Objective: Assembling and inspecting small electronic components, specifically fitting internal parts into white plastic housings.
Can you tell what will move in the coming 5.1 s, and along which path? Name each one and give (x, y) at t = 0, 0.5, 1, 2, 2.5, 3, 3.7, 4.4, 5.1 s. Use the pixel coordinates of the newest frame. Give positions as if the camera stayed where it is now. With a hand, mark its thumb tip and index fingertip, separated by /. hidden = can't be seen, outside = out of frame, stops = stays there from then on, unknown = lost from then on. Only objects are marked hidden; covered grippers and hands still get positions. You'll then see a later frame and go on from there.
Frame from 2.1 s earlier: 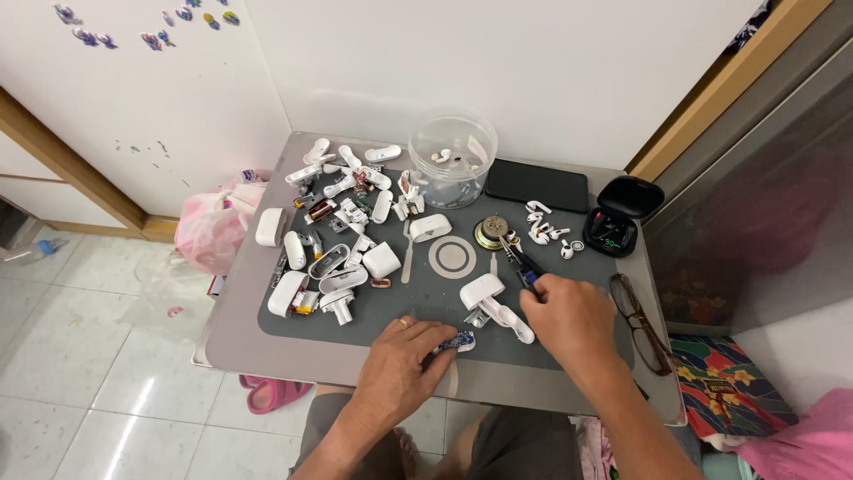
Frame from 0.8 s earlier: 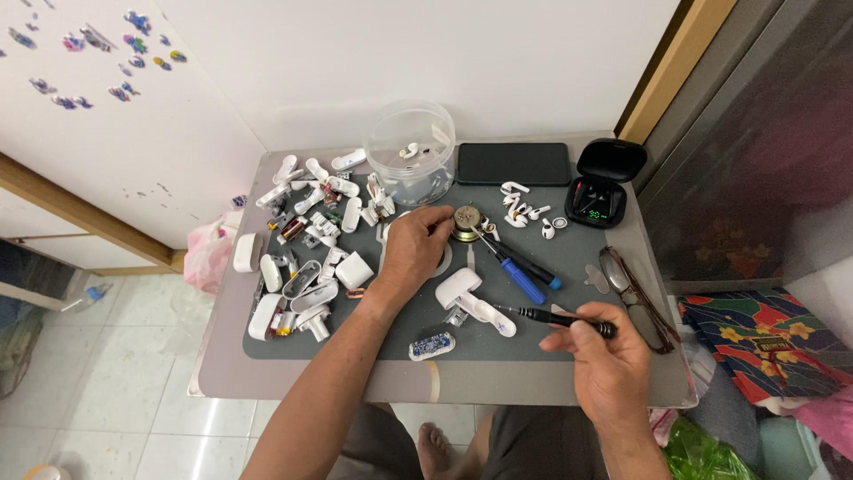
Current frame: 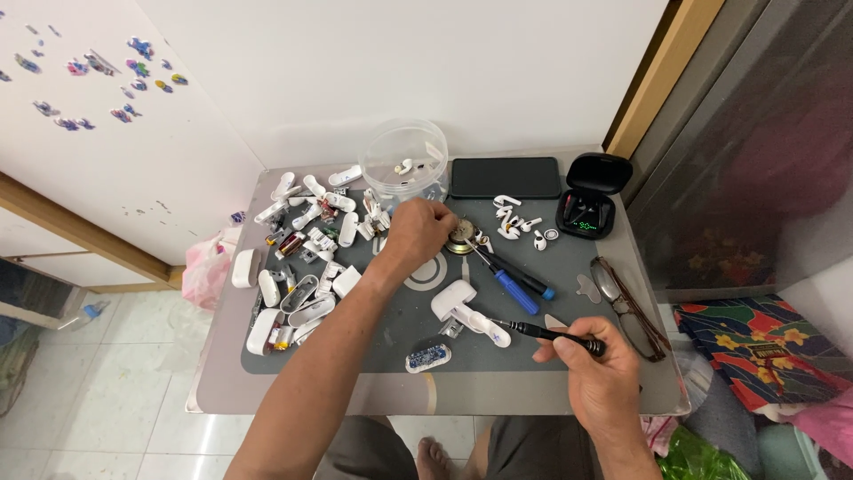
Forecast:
black precision screwdriver: (549, 335) (553, 330) (556, 328) (443, 359) (449, 368) (462, 344) (452, 358) (438, 361) (409, 357)
left hand: (449, 217)/(452, 228) (466, 205)/(468, 218) (408, 285)/(403, 287) (376, 332)/(378, 310) (390, 334)/(391, 309) (372, 312)/(394, 309) (414, 380)/(397, 341) (410, 370)/(405, 348) (408, 368)/(403, 350)
right hand: (561, 341)/(570, 333) (583, 328)/(573, 330) (584, 328)/(580, 323) (458, 358)/(460, 343) (453, 372)/(462, 348) (471, 341)/(482, 323) (456, 359)/(454, 332) (431, 365)/(425, 335) (400, 368)/(381, 340)

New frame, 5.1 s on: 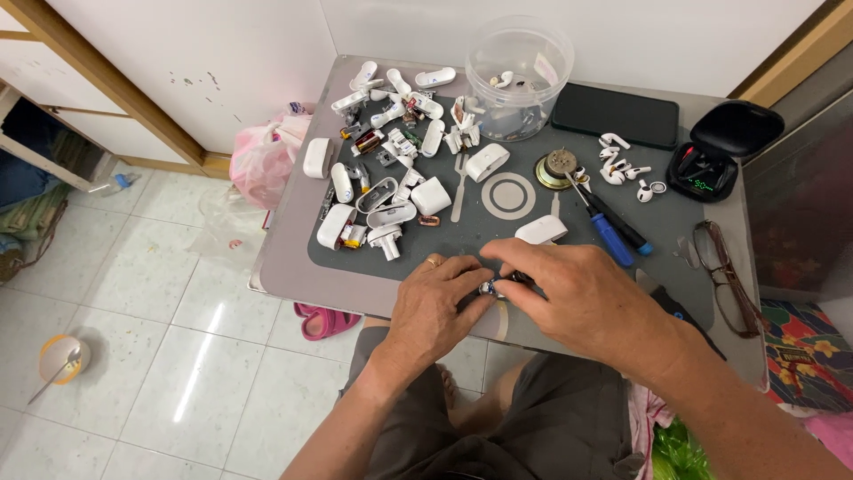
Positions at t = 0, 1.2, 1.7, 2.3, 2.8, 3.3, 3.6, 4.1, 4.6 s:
right hand: (500, 289)/(485, 255) (483, 287)/(487, 252) (495, 273)/(461, 257) (477, 282)/(455, 243) (468, 276)/(473, 266) (499, 288)/(507, 270) (473, 282)/(529, 277) (488, 274)/(477, 263) (492, 275)/(477, 241)

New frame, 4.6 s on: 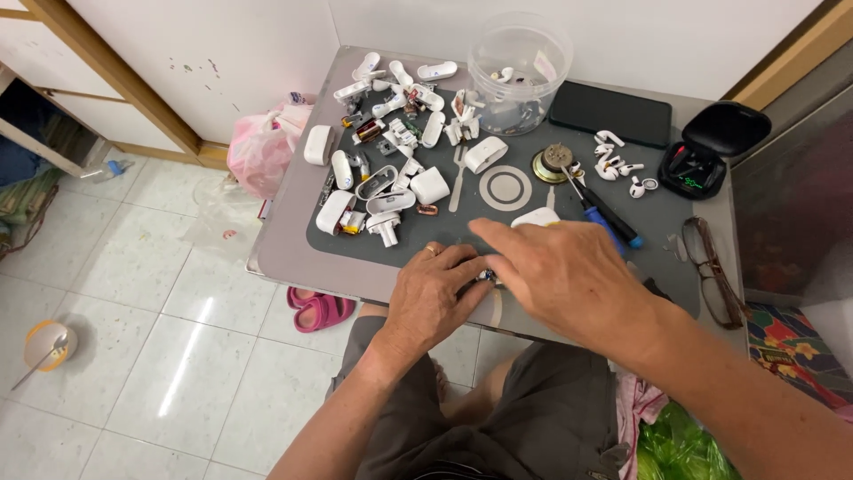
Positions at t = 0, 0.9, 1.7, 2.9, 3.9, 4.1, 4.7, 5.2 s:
black precision screwdriver: hidden hidden (523, 265) (625, 306) (618, 298) stops
left hand: (488, 278)/(488, 263) (487, 277)/(488, 263) (497, 285)/(490, 259) (505, 266)/(491, 272) (565, 147)/(551, 153) (568, 119)/(536, 129) (548, 147)/(548, 156) (565, 127)/(563, 144)
right hand: (492, 260)/(479, 226) (492, 277)/(476, 219) (521, 270)/(490, 223) (650, 302)/(658, 276) (640, 296)/(647, 268) (643, 295)/(647, 268) stops

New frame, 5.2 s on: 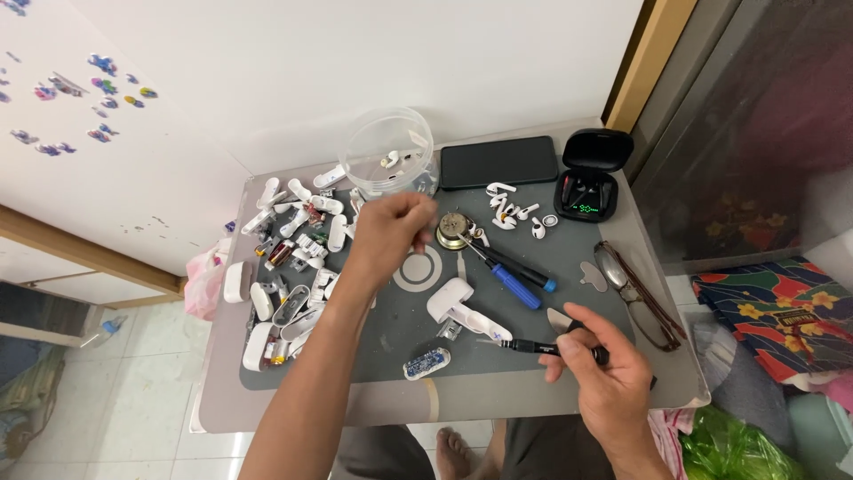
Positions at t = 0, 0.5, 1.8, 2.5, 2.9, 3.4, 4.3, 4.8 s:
black precision screwdriver: (542, 348) (482, 372) (434, 376) (421, 380) (420, 381) (421, 381) (420, 367) (416, 368)
left hand: (432, 208)/(434, 225) (374, 348)/(387, 353) (358, 353)/(361, 337) (364, 363)/(366, 339) (366, 368)/(369, 340) (366, 371)/(371, 335) (367, 340)/(367, 322) (367, 344)/(369, 318)
right hand: (565, 339)/(565, 307) (503, 360)/(502, 321) (449, 367)/(451, 327) (431, 373)/(432, 333) (429, 372)/(432, 332) (429, 369)/(429, 329) (424, 368)/(432, 327) (417, 373)/(423, 330)

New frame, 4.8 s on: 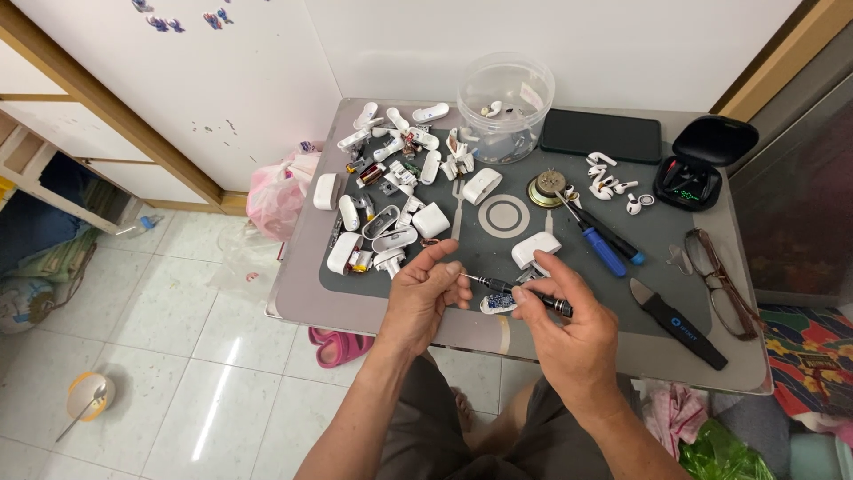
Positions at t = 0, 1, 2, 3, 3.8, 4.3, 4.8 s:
right hand: (519, 295)/(535, 257) (512, 294)/(528, 256) (507, 295)/(520, 258) (514, 295)/(528, 256) (509, 294)/(522, 257) (504, 296)/(508, 262) (510, 296)/(523, 258)

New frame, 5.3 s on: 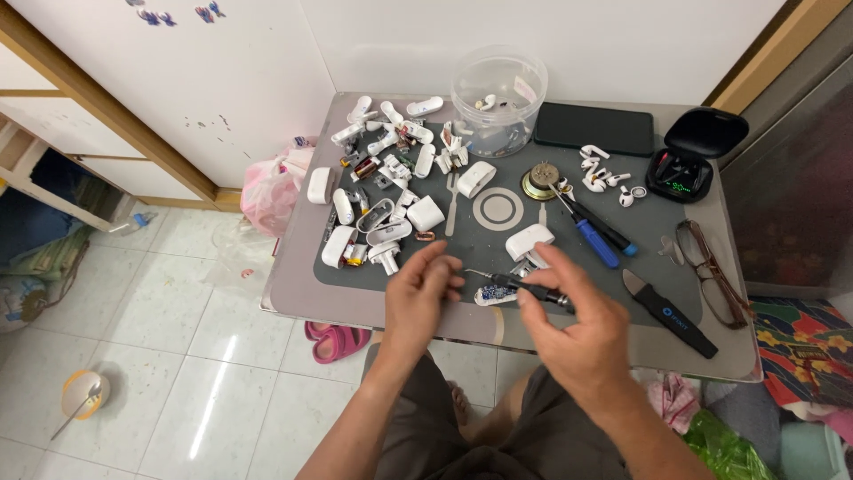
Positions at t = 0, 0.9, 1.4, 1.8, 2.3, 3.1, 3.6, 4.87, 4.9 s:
black precision screwdriver: (521, 285) (531, 309) (530, 309) (529, 309) (523, 304) hidden hidden hidden hidden
white housing with blue circuit board: (497, 293) (497, 292) (496, 293) (498, 292) (497, 292) (493, 290) (491, 291) (470, 295) (469, 296)
left hand: (442, 263)/(447, 246) (489, 301)/(483, 277) (489, 302)/(483, 280) (489, 300)/(483, 280) (488, 301)/(484, 277) (483, 296)/(482, 280) (484, 297)/(483, 283) stops
right hand: (524, 297)/(539, 254) (535, 313)/(521, 275) (533, 313)/(515, 277) (532, 312)/(514, 275) (529, 311)/(506, 268) (474, 297)/(451, 248) (474, 297)/(450, 248) (474, 284)/(439, 256) (475, 282)/(438, 256)

